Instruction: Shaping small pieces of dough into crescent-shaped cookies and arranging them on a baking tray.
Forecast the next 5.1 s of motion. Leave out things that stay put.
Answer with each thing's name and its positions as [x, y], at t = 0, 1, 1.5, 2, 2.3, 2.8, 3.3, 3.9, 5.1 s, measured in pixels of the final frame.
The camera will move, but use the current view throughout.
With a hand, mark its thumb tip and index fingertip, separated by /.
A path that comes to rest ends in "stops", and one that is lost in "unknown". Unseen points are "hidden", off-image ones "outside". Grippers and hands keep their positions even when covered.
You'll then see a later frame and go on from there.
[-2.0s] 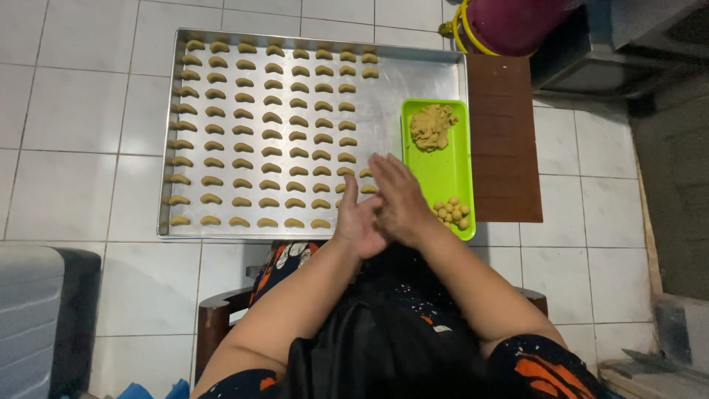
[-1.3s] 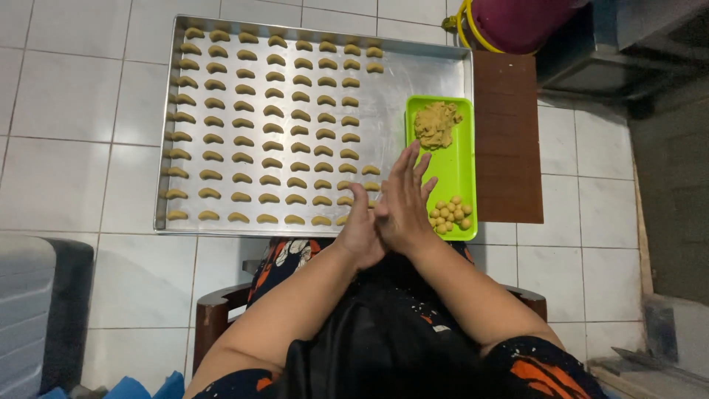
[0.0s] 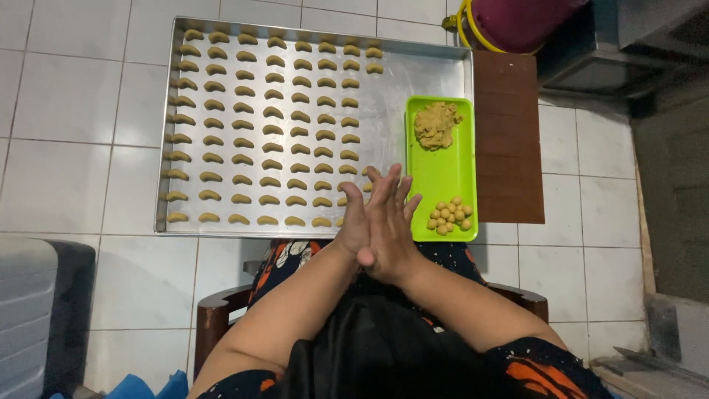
small dough piece: hidden hidden [375, 206] [374, 201] [377, 156] stops
left hand: [342, 187]/[401, 164] [337, 181]/[409, 169] [339, 173]/[388, 164] [361, 174]/[370, 165] [326, 147]/[331, 138] [332, 148]/[335, 141] [346, 156]/[346, 149] [348, 162]/[365, 158] [350, 165]/[423, 184]
right hand: [385, 216]/[418, 148] [368, 217]/[399, 156] [368, 219]/[372, 199] [369, 213]/[370, 203] [380, 167]/[382, 158] [379, 172]/[379, 154] [432, 212]/[442, 209] [427, 191]/[428, 181] [362, 206]/[396, 149]

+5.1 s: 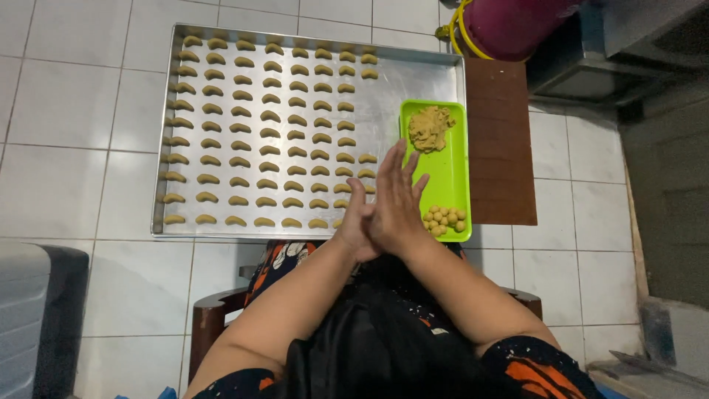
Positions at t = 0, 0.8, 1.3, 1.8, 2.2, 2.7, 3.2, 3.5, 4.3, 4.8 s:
small dough piece: hidden hidden hidden [406, 234] hidden hidden hidden hidden [372, 167] [370, 151]
left hand: [346, 165]/[418, 184] [376, 173]/[440, 192] [368, 177]/[424, 192] [367, 169]/[435, 177] [353, 178]/[420, 168] [346, 188]/[405, 171] [343, 184]/[397, 165] [334, 175]/[395, 162] [333, 150]/[378, 145] [341, 136]/[345, 127]
right hand: [359, 206]/[391, 150] [380, 215]/[417, 164] [356, 277]/[383, 197] [388, 250]/[413, 186] [381, 239]/[407, 180] [398, 195]/[417, 140] [377, 217]/[393, 151] [377, 177]/[407, 137] [369, 183]/[372, 166] [371, 166]/[372, 157]

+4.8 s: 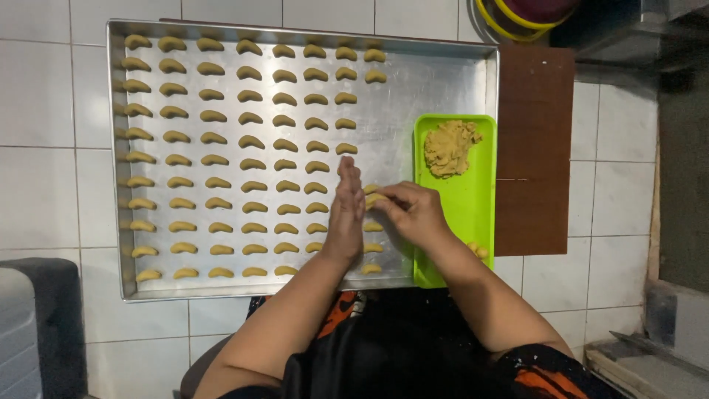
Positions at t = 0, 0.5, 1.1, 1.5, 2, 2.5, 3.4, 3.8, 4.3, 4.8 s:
small dough piece: [373, 199] [369, 170] stops
left hand: [338, 186]/[342, 158] [338, 181]/[335, 159] [399, 221]/[401, 207] [393, 226]/[396, 214] [375, 218]/[411, 220] [348, 243]/[417, 226] [341, 263]/[427, 260] [328, 272]/[418, 248] [327, 319]/[413, 250] [326, 292]/[394, 238]
right hand: [374, 203]/[375, 192] [374, 175]/[373, 164] [439, 255]/[444, 243] [433, 263]/[432, 248] [395, 259]/[391, 260] [385, 239]/[412, 192] [347, 369]/[368, 273] [343, 376]/[367, 278] [372, 357]/[394, 243] [392, 302]/[428, 215]

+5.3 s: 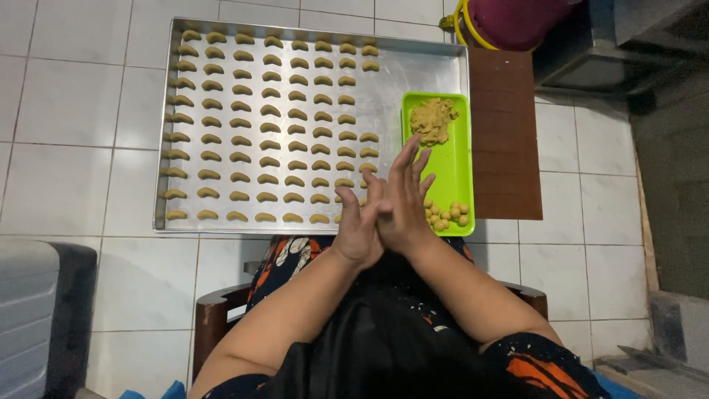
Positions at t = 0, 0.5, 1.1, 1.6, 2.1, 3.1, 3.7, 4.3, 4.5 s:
small dough piece: hidden [368, 211] [372, 212] [372, 192] [374, 124] stops
left hand: [333, 192]/[378, 169] [319, 176]/[377, 170] [362, 164]/[376, 153] [344, 161]/[363, 157] [332, 143]/[333, 136] [357, 159]/[363, 153] [356, 167]/[389, 158] [330, 183]/[392, 170] [341, 274]/[374, 169]
right hand: [378, 206]/[409, 143] [403, 209]/[393, 150] [369, 218]/[368, 206] [372, 198]/[372, 187] [381, 133]/[380, 124] [422, 211]/[424, 206] [374, 227]/[375, 178] [370, 208]/[401, 159] [363, 239]/[390, 166]

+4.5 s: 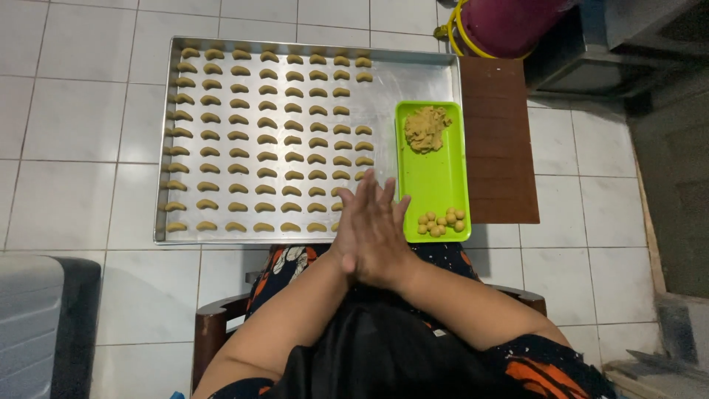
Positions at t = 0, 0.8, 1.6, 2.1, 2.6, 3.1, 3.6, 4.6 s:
small dough piece: hidden hidden hidden hidden hidden hidden [361, 170] [362, 117]
left hand: [332, 278]/[364, 175] [337, 233]/[374, 160] [323, 181]/[400, 168] [320, 185]/[376, 164] [317, 184]/[389, 160] [318, 164]/[387, 155] [322, 152]/[371, 142] [320, 123]/[323, 116]
right hand: [356, 244]/[382, 172] [358, 245]/[383, 170] [358, 233]/[382, 155] [356, 246]/[376, 164] [350, 253]/[369, 174] [345, 196]/[379, 147] [359, 186]/[361, 169] [367, 127]/[369, 121]

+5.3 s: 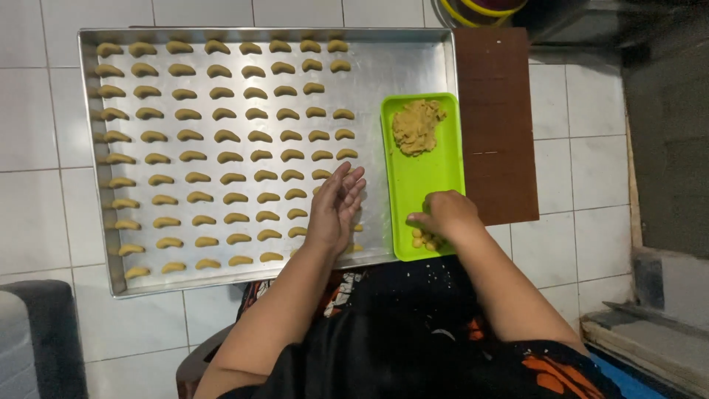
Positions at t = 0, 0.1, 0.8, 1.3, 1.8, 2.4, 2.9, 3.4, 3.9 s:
small dough piece: hidden hidden [428, 196] [408, 208] hidden hidden hidden hidden [373, 294]
left hand: [338, 174]/[346, 162] [341, 180]/[349, 168] [361, 201]/[379, 188] [353, 203]/[374, 192] [320, 230]/[401, 230] [323, 239]/[406, 222] [338, 294]/[413, 205] [307, 239]/[388, 217] [300, 251]/[399, 207]
right hand: [412, 219]/[427, 216] [414, 232]/[424, 228] [426, 200]/[421, 192] [401, 219]/[402, 196] [335, 342]/[328, 242] [370, 262]/[403, 181] [349, 304]/[381, 201] [338, 338]/[355, 235] [368, 322]/[373, 216]

